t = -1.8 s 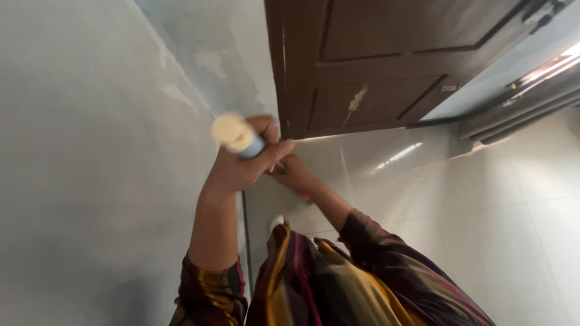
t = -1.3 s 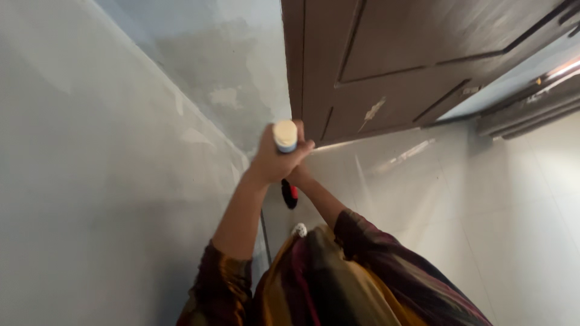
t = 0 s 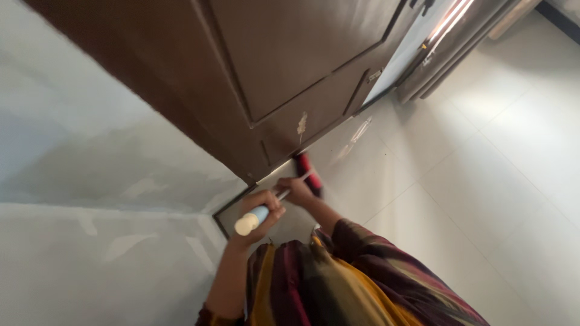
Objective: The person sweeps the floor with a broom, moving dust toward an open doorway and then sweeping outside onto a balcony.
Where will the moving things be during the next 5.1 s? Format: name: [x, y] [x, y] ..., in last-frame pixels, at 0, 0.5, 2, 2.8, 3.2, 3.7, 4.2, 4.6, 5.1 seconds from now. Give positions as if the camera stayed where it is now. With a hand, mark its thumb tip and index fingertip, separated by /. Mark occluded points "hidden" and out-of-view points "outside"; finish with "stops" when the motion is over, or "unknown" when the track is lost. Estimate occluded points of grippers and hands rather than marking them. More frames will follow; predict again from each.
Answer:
red-headed broom with blue grip: [285, 193] [281, 213] [346, 146] [336, 137] [323, 163] [388, 190] [407, 284] [434, 249] [476, 260]
left hand: [283, 209]/[270, 211] [310, 188]/[296, 196] [356, 145]/[350, 149] [338, 133]/[330, 135] [359, 152]/[345, 146] [402, 203]/[391, 193] [452, 279]/[441, 275] [476, 279]/[464, 271] [533, 270]/[524, 256]
right hand: [278, 195]/[274, 188] [257, 217]/[253, 212] [326, 155]/[326, 151] [326, 144]/[327, 140] [301, 175]/[303, 168] [369, 185]/[373, 187] [371, 278]/[379, 281] [405, 227]/[409, 223] [433, 254]/[443, 248]

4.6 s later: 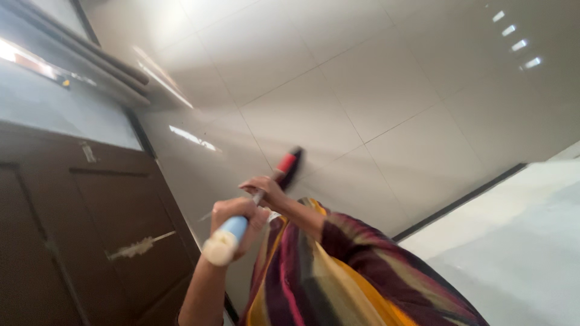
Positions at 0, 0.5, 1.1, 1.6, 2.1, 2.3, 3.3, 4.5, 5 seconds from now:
red-headed broom with blue grip: [259, 197] [264, 178] [287, 140] [370, 134] [399, 132] [380, 112] [398, 57] [462, 15] outside
left hand: [267, 210]/[258, 220] [247, 185]/[234, 186] [300, 144]/[299, 146] [386, 126]/[378, 125] [410, 113]/[407, 123] [444, 118]/[447, 107] [421, 17]/[421, 21] outside outside
right hand: [248, 193]/[245, 188] [271, 184]/[266, 173] [283, 156]/[275, 137] [352, 142]/[349, 135] [385, 146]/[373, 133] [338, 123]/[330, 119] [373, 79]/[370, 75] [421, 51]/[414, 43] outside

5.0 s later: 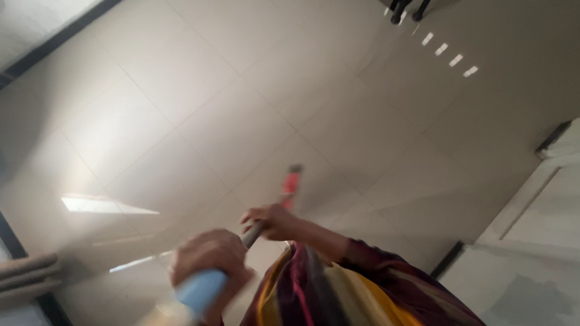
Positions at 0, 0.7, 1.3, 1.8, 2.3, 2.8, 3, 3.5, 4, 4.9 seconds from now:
red-headed broom with blue grip: [255, 232] [231, 218] [258, 220] [221, 236] outside [208, 322] [187, 304] outside outside outside
left hand: [252, 259]/[234, 265] [232, 222]/[222, 232] [224, 240]/[219, 246] [192, 252]/[188, 268] outside outside outside outside outside outside
right hand: [261, 230]/[249, 221] [228, 227]/[216, 223] [272, 216]/[260, 215] [225, 241]/[216, 239] outside [230, 312]/outside [198, 294]/[191, 308] outside outside outside

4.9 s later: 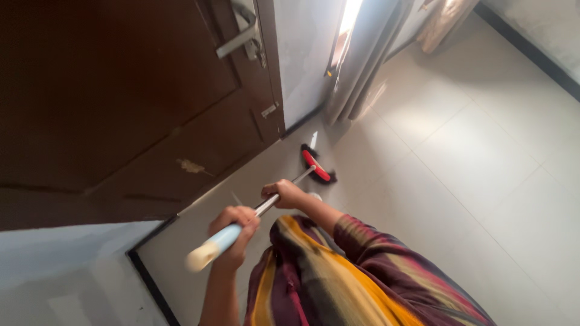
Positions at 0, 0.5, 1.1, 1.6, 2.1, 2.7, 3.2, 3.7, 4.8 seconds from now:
red-headed broom with blue grip: [269, 202] [258, 154] [315, 55] [314, 35] stops
brown wooden door: [127, 109] [127, 109] [127, 109] [127, 109] [127, 109] [114, 14] [127, 35] [152, 111] [145, 304]
left hand: [253, 221]/[244, 227] [288, 111]/[276, 113] [325, 22]/outside [259, 21]/[259, 16] [251, 24]/[246, 44] [251, 34]/[253, 60] [273, 67]/[274, 87] [302, 130]/[296, 146] [306, 270]/[301, 265]
right hand: [270, 203]/[262, 199] [248, 167]/[249, 163] [305, 56]/[305, 60] [295, 33]/[305, 21] [258, 67]/[258, 71] [268, 65]/[266, 53] [282, 13]/[267, 26] [320, 85]/[306, 76] [278, 315]/[278, 289]

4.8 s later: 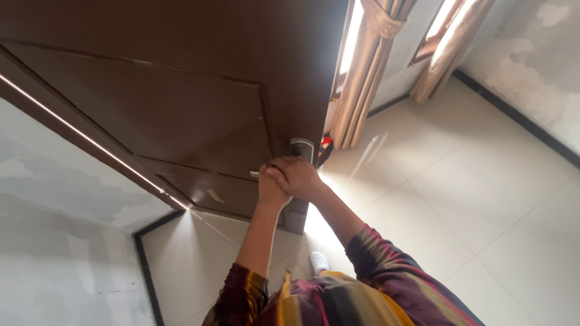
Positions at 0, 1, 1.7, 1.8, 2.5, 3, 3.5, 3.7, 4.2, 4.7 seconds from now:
brown wooden door: [195, 104] [170, 93] [116, 160] [107, 189] [37, 249] outside outside [100, 203] stops
left hand: [295, 176]/[291, 173] [286, 187]/[282, 190] [255, 246]/[250, 245] [237, 270]/[233, 269] outside outside outside outside [261, 166]/[252, 146] [289, 74]/[287, 58]
right hand: [269, 170]/[272, 166] [247, 183]/[268, 182] [208, 245]/[237, 237] [185, 273]/[216, 263] outside outside outside outside/[102, 318] [253, 168]/[254, 147] [298, 73]/[301, 62]

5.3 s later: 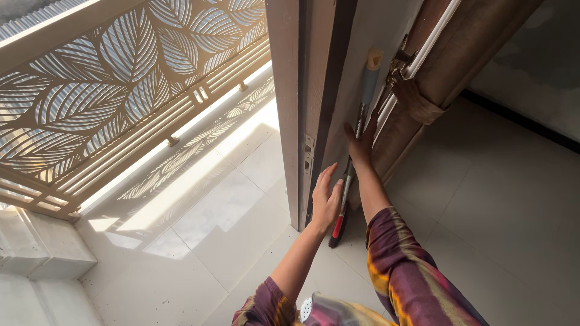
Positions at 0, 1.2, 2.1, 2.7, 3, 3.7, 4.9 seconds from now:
red-headed broom with blue grip: [354, 149] [331, 310] outside outside outside outside [493, 310]
left hand: [339, 182]/[335, 164] outside outside outside outside outside outside
right hand: [348, 125]/[374, 109] [336, 325]/[336, 324] outside outside outside outside outside

